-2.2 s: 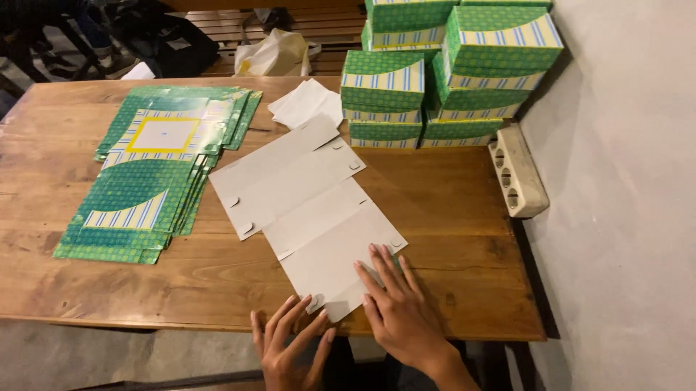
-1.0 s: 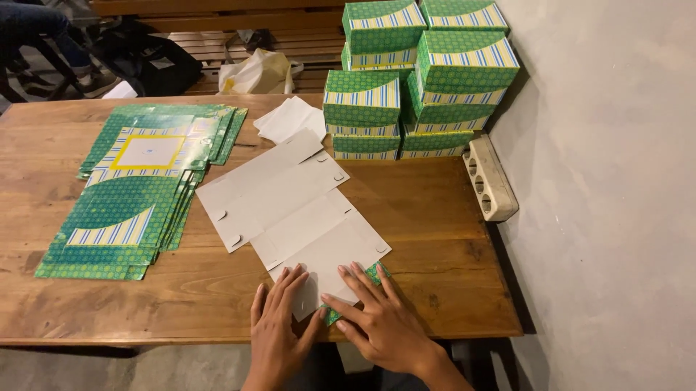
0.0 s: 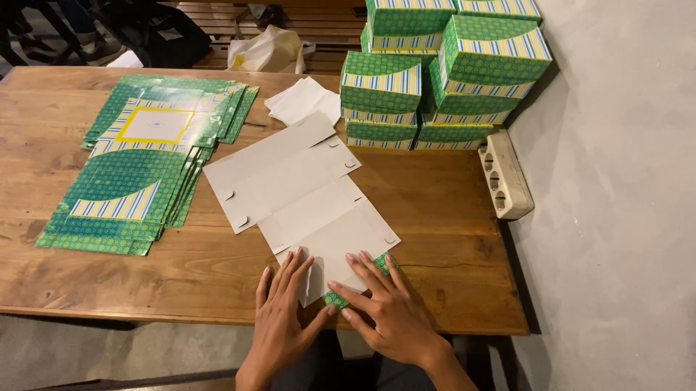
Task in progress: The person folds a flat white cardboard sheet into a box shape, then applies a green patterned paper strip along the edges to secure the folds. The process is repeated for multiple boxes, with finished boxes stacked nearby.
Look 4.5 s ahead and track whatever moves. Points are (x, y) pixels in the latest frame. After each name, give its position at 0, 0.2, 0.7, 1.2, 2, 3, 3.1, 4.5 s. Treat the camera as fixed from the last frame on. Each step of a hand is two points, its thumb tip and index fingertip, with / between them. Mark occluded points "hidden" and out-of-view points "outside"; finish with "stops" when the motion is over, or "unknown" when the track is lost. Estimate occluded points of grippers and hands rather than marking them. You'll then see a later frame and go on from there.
left hand: (333, 304)/(314, 258) (342, 317)/(314, 259) (328, 299)/(318, 260) (330, 307)/(332, 290) (333, 307)/(337, 282) (324, 305)/(314, 305) (322, 299)/(314, 301) (319, 295)/(316, 294)
right hand: (345, 310)/(326, 283) (344, 310)/(326, 282) (347, 306)/(332, 281) (348, 303)/(333, 279) (348, 303)/(335, 278) (412, 281)/(374, 274) (416, 273)/(379, 266) (395, 261)/(396, 252)

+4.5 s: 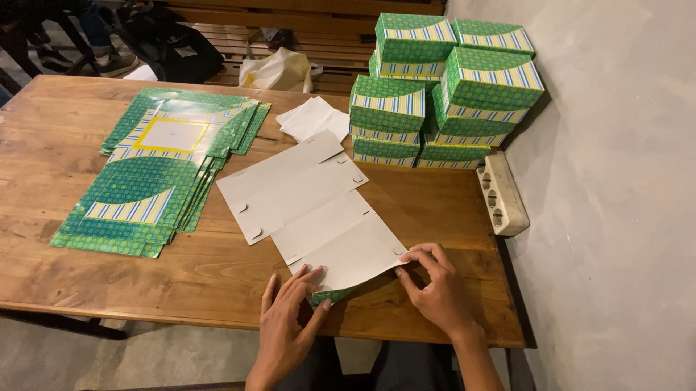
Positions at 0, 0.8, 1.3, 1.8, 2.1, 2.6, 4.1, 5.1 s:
left hand: (327, 301)/(323, 300) (328, 301)/(323, 301) (329, 302)/(323, 293) (330, 303)/(321, 303) (331, 305)/(321, 306) (329, 304)/(322, 304) (327, 306)/(319, 303) (339, 316)/(330, 314)
right hand: (399, 271)/(400, 263) (398, 274)/(397, 260) (398, 273)/(396, 259) (397, 273)/(393, 249) (396, 275)/(393, 250) (404, 271)/(393, 249) (398, 272)/(392, 258) (400, 269)/(393, 261)

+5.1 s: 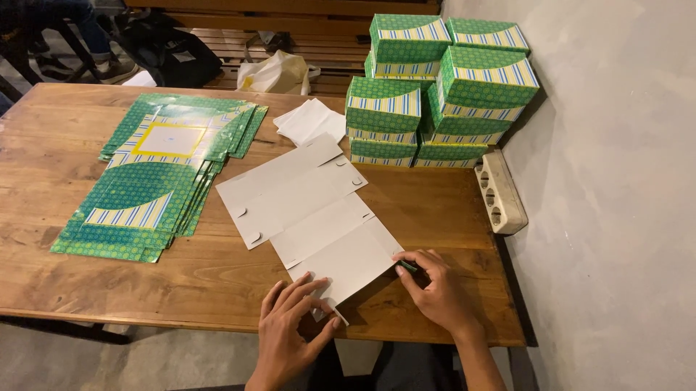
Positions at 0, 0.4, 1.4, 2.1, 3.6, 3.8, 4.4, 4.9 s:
white and green cardboard box blank: (312, 224) (313, 223) (332, 221) (336, 226) (332, 230) (330, 230) (329, 231) (338, 233)
left hand: (339, 318)/(330, 316) (337, 311)/(327, 311) (342, 304)/(335, 311) (333, 333)/(325, 300) (322, 341)/(334, 316) (314, 332)/(329, 325) (346, 327)/(344, 301) (344, 329)/(340, 333)
right hand: (399, 269)/(392, 262) (401, 270)/(393, 262) (404, 271)/(397, 260) (393, 288)/(396, 270) (409, 271)/(405, 255) (409, 273)/(403, 256) (408, 294)/(382, 292) (417, 280)/(415, 300)

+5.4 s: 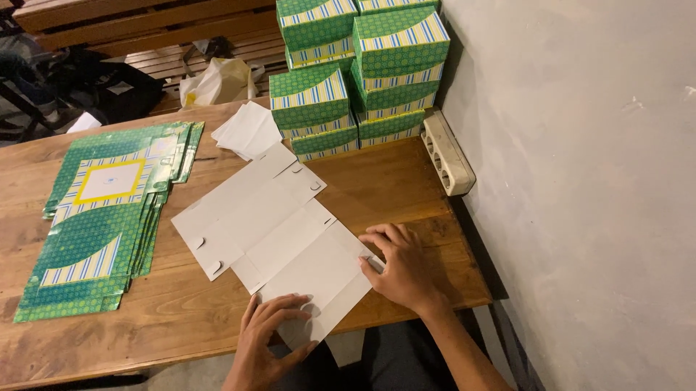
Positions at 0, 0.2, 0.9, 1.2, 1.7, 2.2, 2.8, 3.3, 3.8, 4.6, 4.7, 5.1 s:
left hand: (315, 346)/(310, 318) (322, 340)/(314, 302) (342, 323)/(336, 294) (344, 323)/(334, 290) (328, 268)/(322, 239) (331, 259)/(289, 193) (323, 240)/(287, 192) (321, 241)/(286, 192) stops
right hand: (360, 261)/(360, 240) (360, 260)/(360, 237) (361, 248)/(357, 244) (347, 275)/(341, 267) (343, 280)/(336, 276) (321, 234)/(320, 202) (327, 252)/(313, 202) (344, 268)/(315, 205) (318, 233)/(313, 203) (339, 267)/(315, 206) (339, 267)/(314, 207) (319, 240)/(314, 207)

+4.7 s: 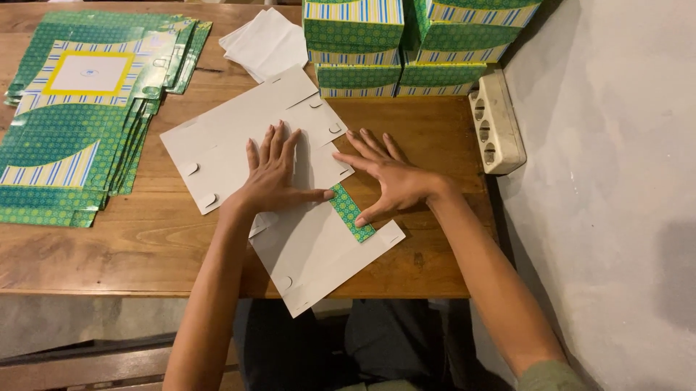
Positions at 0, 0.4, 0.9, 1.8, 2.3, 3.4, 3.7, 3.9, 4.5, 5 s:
left hand: (331, 197)/(302, 130) (328, 200)/(305, 132) (295, 271)/(247, 231) (280, 279)/(235, 245) (276, 299)/(247, 253) (286, 272)/(238, 237) (299, 253)/(240, 193) (294, 254)/(257, 155) (274, 243)/(270, 157) (289, 257)/(272, 166)
right hand: (353, 231)/(332, 156) (334, 195)/(332, 156) (341, 178)/(336, 155) (320, 202)/(306, 176) (299, 201)/(289, 174) (297, 204)/(288, 175) (295, 206)/(288, 174) (292, 224)/(288, 180) (285, 235)/(286, 175) (288, 234)/(284, 171)

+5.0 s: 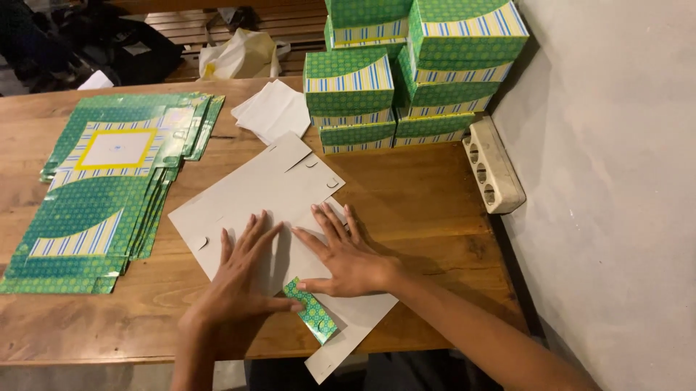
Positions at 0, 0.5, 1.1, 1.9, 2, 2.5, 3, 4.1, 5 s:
white and green cardboard box blank: (287, 248) (289, 249) (289, 248) (290, 249) (290, 249) (290, 249) (292, 239) (270, 227) (268, 221)
left hand: (300, 310)/(280, 222) (336, 347)/(304, 243) (286, 286)/(265, 235) (325, 333)/(278, 238) (326, 334)/(280, 239) (283, 318)/(293, 296) (278, 305)/(270, 306) (275, 247)/(244, 250) (304, 207)/(295, 211)
right hand: (298, 288)/(292, 225) (300, 287)/(292, 228) (297, 287)/(293, 227) (299, 287)/(293, 229) (299, 286)/(294, 229) (363, 239)/(331, 251) (372, 229)/(357, 222) (326, 240)/(319, 223) (308, 210)/(303, 195)

